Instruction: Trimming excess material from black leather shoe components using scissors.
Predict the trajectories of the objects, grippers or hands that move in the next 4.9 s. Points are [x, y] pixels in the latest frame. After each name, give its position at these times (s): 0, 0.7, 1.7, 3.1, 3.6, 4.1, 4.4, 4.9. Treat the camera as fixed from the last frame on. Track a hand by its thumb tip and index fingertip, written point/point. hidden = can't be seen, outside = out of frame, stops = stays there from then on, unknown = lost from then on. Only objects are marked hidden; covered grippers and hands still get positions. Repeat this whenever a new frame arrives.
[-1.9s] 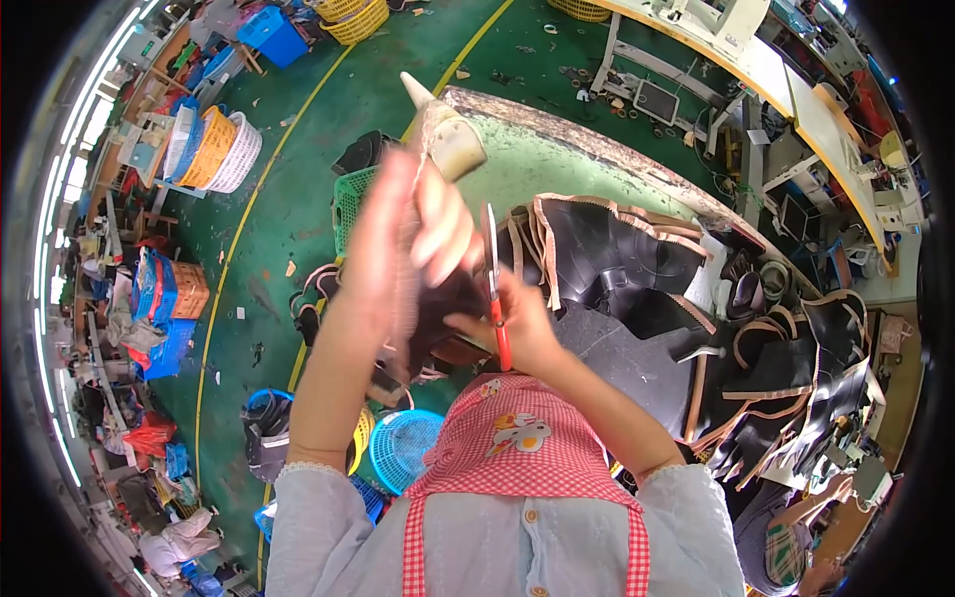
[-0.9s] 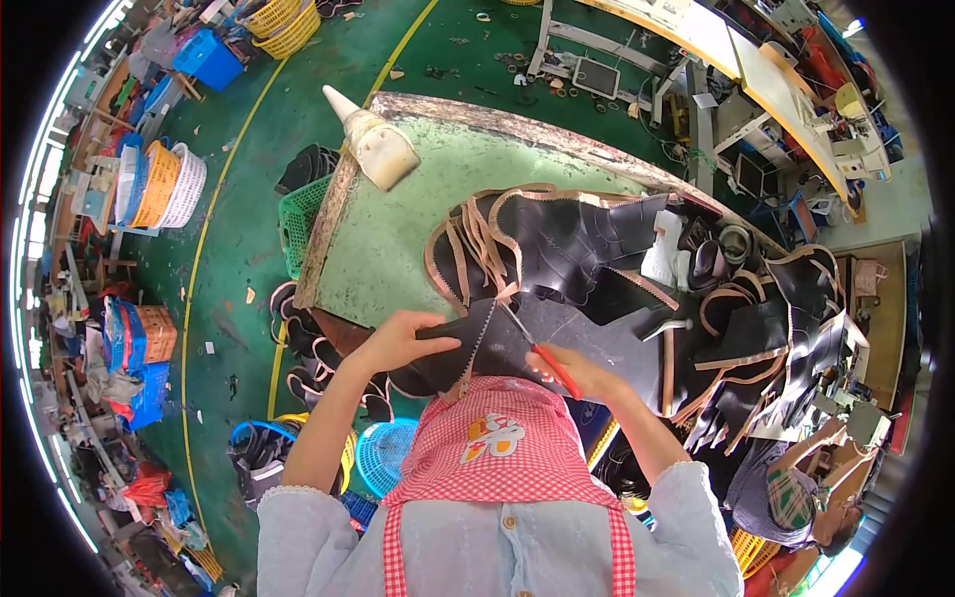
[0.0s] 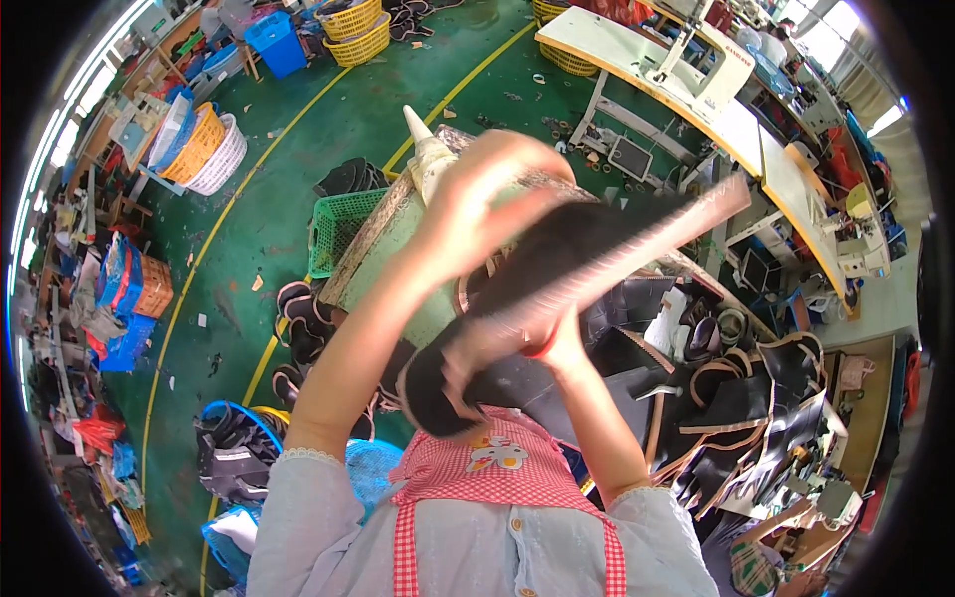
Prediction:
red-handled scissors: [543, 340] [585, 384] [630, 274] [520, 315] [680, 321] [558, 365] [534, 392] [781, 302]
black leather shoe upper: [545, 291] [569, 286] hidden hidden hidden hidden hidden hidden
black leather shoe upper: hidden [454, 373] [558, 181] [590, 297] hidden hidden hidden hidden
black leather shoe upper: hidden hidden hidden [419, 267] [592, 290] [610, 294] [610, 294] hidden
black leather shoe upper: hidden hidden hidden hidden [482, 370] [478, 366] [523, 307] [688, 265]
left hand: [534, 191]/[529, 163] [488, 350]/[484, 352] [401, 316]/[415, 287] [401, 139]/[424, 111] [495, 346]/[491, 346] [479, 341]/[477, 341] [520, 261]/[521, 252] [521, 374]/[516, 369]
right hand: [500, 301]/[510, 283] [579, 386]/[573, 391] [550, 236]/[588, 202] [451, 359]/[462, 307] [671, 310]/[661, 317] [544, 371]/[548, 394] [488, 357]/[505, 318] [762, 262]/[769, 253]

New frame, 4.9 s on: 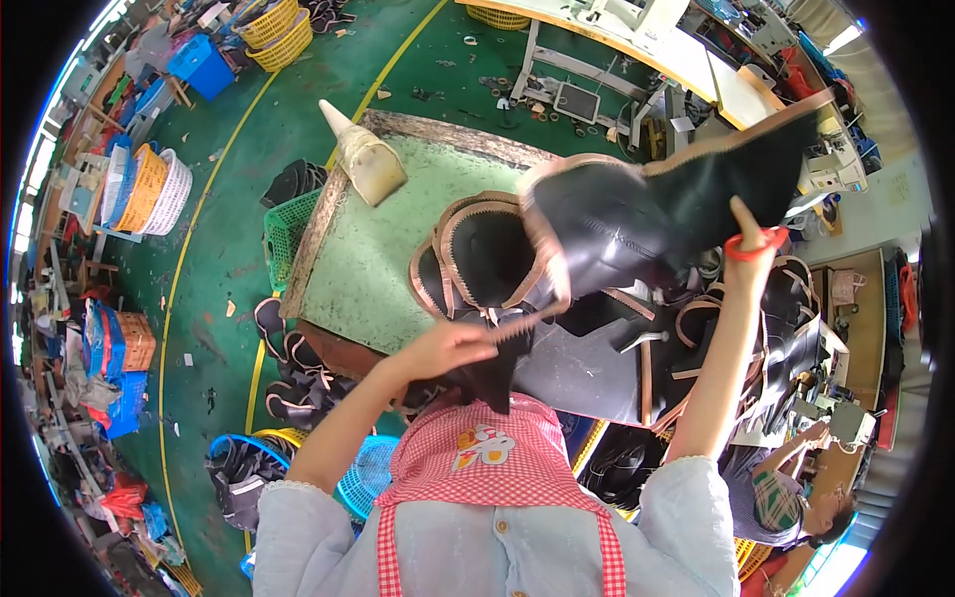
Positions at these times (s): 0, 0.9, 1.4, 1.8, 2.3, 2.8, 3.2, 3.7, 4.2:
red-handled scissors: [767, 239] [540, 348] [543, 313] [823, 216] [571, 362] [595, 300] [444, 249] [396, 290] [728, 194]
black leather shoe upper: [657, 209] [578, 260] [578, 260] hidden hidden hidden hidden hidden hidden
black leather shoe upper: [492, 366] [462, 354] [478, 271] [686, 208] [560, 252] [560, 252] [560, 252] [560, 252] hidden
black leather shoe upper: hidden hidden hidden [486, 376] [496, 349] [429, 322] [225, 343] [323, 241] [617, 199]
left hand: [491, 354]/[487, 349] [467, 320]/[461, 318] [471, 198]/[473, 202] [499, 391]/[496, 380] [500, 353]/[489, 336] [425, 328]/[412, 324] [163, 319]/[159, 302] [291, 218]/[306, 216] [463, 351]/[461, 343]
right hand: [740, 197]/[746, 186] [538, 351]/[533, 383] [475, 339]/[494, 291] [780, 191]/[783, 162] [576, 359]/[554, 390] [577, 302]/[577, 321] [446, 258]/[460, 251] [363, 331]/[372, 279] [685, 164]/[698, 148]

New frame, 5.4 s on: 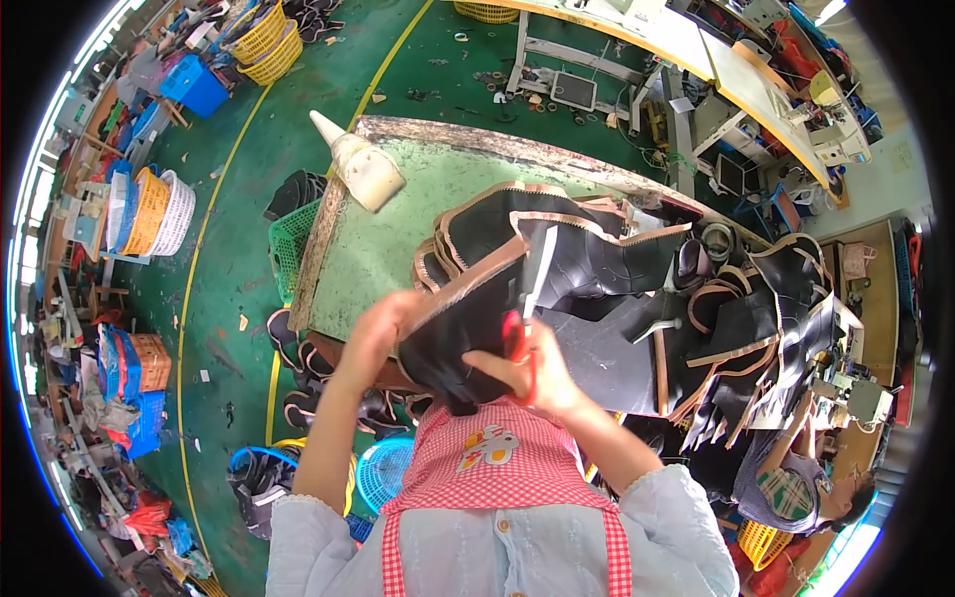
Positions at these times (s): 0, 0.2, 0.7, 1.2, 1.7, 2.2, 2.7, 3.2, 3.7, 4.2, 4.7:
red-handled scissors: [524, 316] [735, 261] [844, 270] [539, 361] [509, 333] [508, 273] [676, 262] [516, 352] [410, 324] [779, 229] [528, 370]
black leather shoe upper: [466, 331] [589, 272] [638, 266] [565, 255] [565, 255] [565, 255] hidden hidden hidden hidden hidden
black leather shoe upper: hidden hidden [385, 361] [430, 337] [398, 374] [394, 270] [565, 260] [560, 264] [560, 264] hidden hidden
black leather shoe upper: hidden hidden hidden hidden hidden hidden [442, 364] [422, 369] [322, 359] [652, 216] [559, 261]
black leather shoe upper: hidden hidden hidden hidden hidden hidden hidden hidden hidden [411, 326] [434, 352]
left hand: [403, 319]/[418, 300] [445, 387]/[460, 357] [409, 333]/[416, 325] [449, 313]/[445, 315] [395, 325]/[392, 330] [342, 236]/[364, 216] [466, 339]/[462, 346] [444, 347]/[433, 356] [191, 256]/[208, 286] [447, 362]/[455, 350] [464, 339]/[459, 337]
right hand: [471, 362]/[494, 342] [636, 273]/[653, 241] [822, 237]/[821, 217] [526, 372]/[532, 377] [488, 372]/[493, 357] [448, 317]/[489, 296] [652, 254]/[651, 268] [503, 362]/[520, 385] [379, 377]/[406, 349] [736, 190]/[756, 211] [518, 381]/[526, 391]

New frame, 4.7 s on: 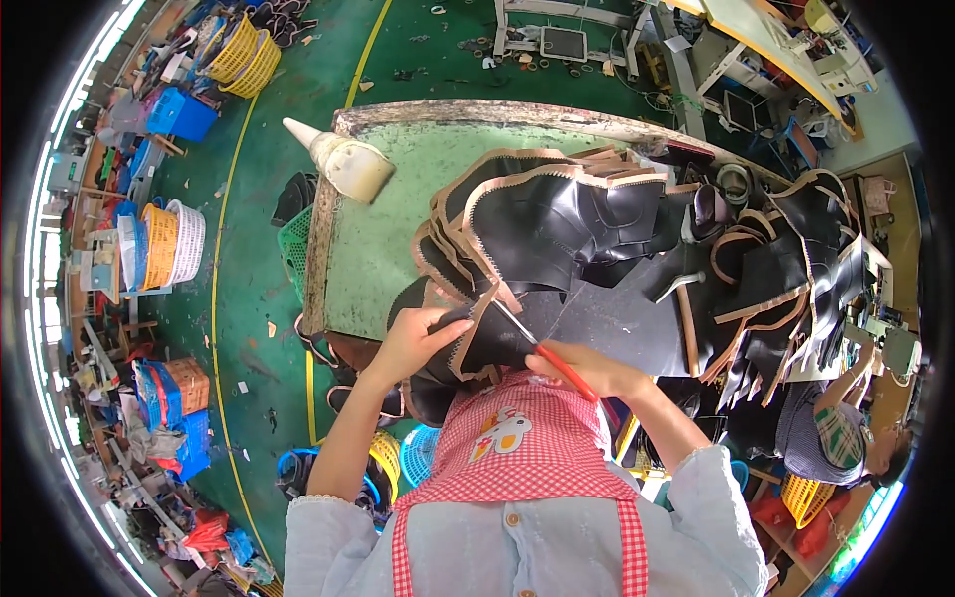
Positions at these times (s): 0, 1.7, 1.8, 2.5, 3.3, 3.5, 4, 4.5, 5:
red-handled scissors: [540, 348] [827, 86] [853, 103] [543, 354] [667, 340] [673, 328] [667, 309] [728, 286] [516, 255]
black leather shoe upper: [440, 340] [487, 113] [509, 122] [574, 216] [574, 216] [574, 216] [574, 221] [573, 220] [571, 202]
black leather shoe upper: hidden [313, 430] [305, 422] [449, 326] [516, 348] [498, 320] [507, 352] [489, 360] [361, 379]
left hand: [466, 324]/[463, 321] [371, 351]/[375, 366] [356, 343]/[365, 362] [440, 292]/[436, 298] [548, 303]/[556, 249] [514, 261]/[503, 216] [543, 305]/[540, 276] [511, 321]/[521, 307] [313, 324]/[318, 309]
right hand: [528, 363]/[542, 368] [697, 18]/outside [733, 28]/[750, 3] [535, 363]/[537, 373] [635, 343]/[649, 333] [642, 325]/[668, 313] [638, 298]/[657, 303] [701, 295]/[712, 290] [533, 263]/[536, 239]

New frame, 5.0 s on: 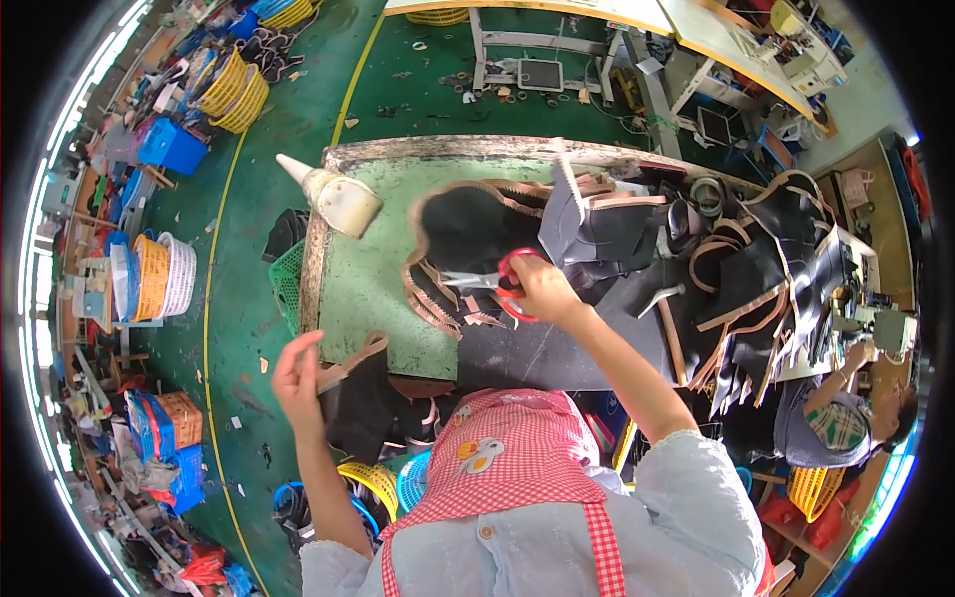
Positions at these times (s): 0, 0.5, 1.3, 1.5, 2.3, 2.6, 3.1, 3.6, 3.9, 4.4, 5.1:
red-handled scissors: [498, 281] [534, 331] [780, 129] [691, 205] [458, 342] [551, 228] [628, 239] [499, 339] [403, 367] [652, 135] [499, 356]
black leather shoe upper: [358, 400] [363, 345] [591, 163] [564, 220] [515, 245] hidden hidden hidden hidden hidden hidden
black leather shoe upper: hidden hidden [404, 391] [419, 359] [385, 328] [398, 211] [508, 253] [493, 259] [493, 259] hidden hidden
black leather shoe upper: hidden hidden hidden hidden hidden hidden [395, 376] [373, 378] [329, 447] [527, 227] [606, 291]
black leather shoe upper: hidden hidden hidden hidden hidden hidden hidden hidden hidden [472, 371] [425, 370]
left hand: [309, 352]/[314, 338] [334, 298]/[329, 278] [413, 372]/[404, 372] [430, 327]/[424, 326] [379, 286]/[376, 300] [250, 286]/[254, 240] [424, 329]/[432, 331] [382, 329]/[391, 341] [219, 369]/[268, 411] [469, 379]/[467, 372] [413, 356]/[409, 357]
right hand: [515, 288]/[516, 265] [503, 370]/[509, 335] [699, 116]/[711, 72] [665, 199]/[671, 207] [434, 389]/[428, 340] [423, 265]/[440, 210] [620, 249]/[617, 247] [486, 357]/[508, 373] [400, 422]/[385, 376] [602, 139]/[628, 138] [490, 362]/[516, 387]

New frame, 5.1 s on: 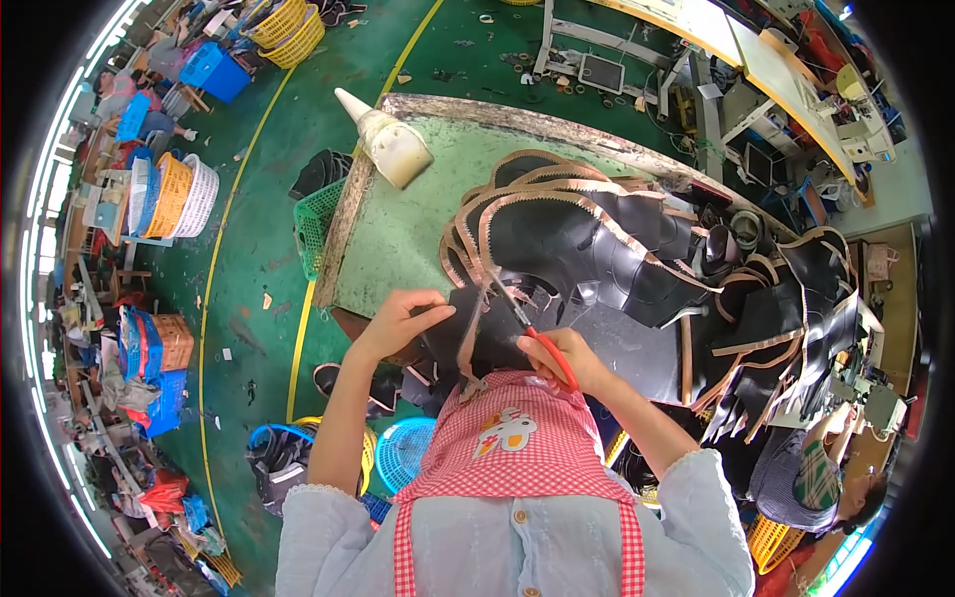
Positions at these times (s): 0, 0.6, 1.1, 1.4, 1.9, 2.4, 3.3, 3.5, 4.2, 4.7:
red-handled scissors: [533, 333] [430, 309] [737, 194] [574, 347] [509, 310] [616, 178] [532, 331] [483, 327] [450, 179] [679, 243]
black leather shoe upper: [455, 331] [339, 348] [657, 168] [580, 209] [580, 209] hidden hidden hidden hidden hidden
black leather shoe upper: hidden hidden [449, 319] [450, 323] [392, 354] [432, 193] [570, 215] [570, 215] [570, 215] hidden
black leather shoe upper: hidden hidden hidden hidden hidden hidden [457, 333] [367, 395] [388, 57] [573, 245]
left hand: [447, 314]/[441, 315] [255, 215]/[286, 184] [449, 325]/[450, 326] [447, 323]/[443, 323] [346, 318]/[349, 327] [431, 319]/[481, 299] [444, 325]/[437, 327] [294, 368]/[321, 376] [441, 312]/[442, 261] [467, 294]/[462, 293]
right hand: [524, 337]/[541, 369] [399, 353]/[428, 320] [701, 182]/[707, 206] [564, 350]/[566, 353] [485, 355]/[488, 328] [480, 198]/[553, 176] [522, 343]/[539, 364] [460, 379]/[461, 324] [449, 203]/[481, 131] [652, 239]/[648, 250]

